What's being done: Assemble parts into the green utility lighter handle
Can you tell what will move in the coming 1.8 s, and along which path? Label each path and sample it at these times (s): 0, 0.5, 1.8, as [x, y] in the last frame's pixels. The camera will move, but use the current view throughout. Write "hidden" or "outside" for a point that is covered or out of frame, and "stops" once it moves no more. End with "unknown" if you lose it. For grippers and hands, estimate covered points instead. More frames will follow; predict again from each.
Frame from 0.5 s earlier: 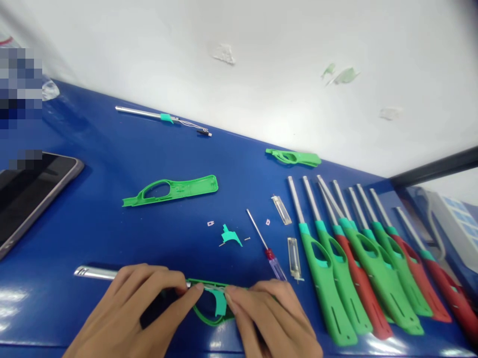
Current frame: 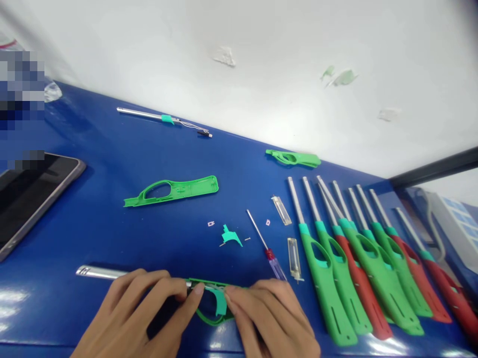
clear plastic fuel tank: [282, 210] [282, 210] [282, 238]

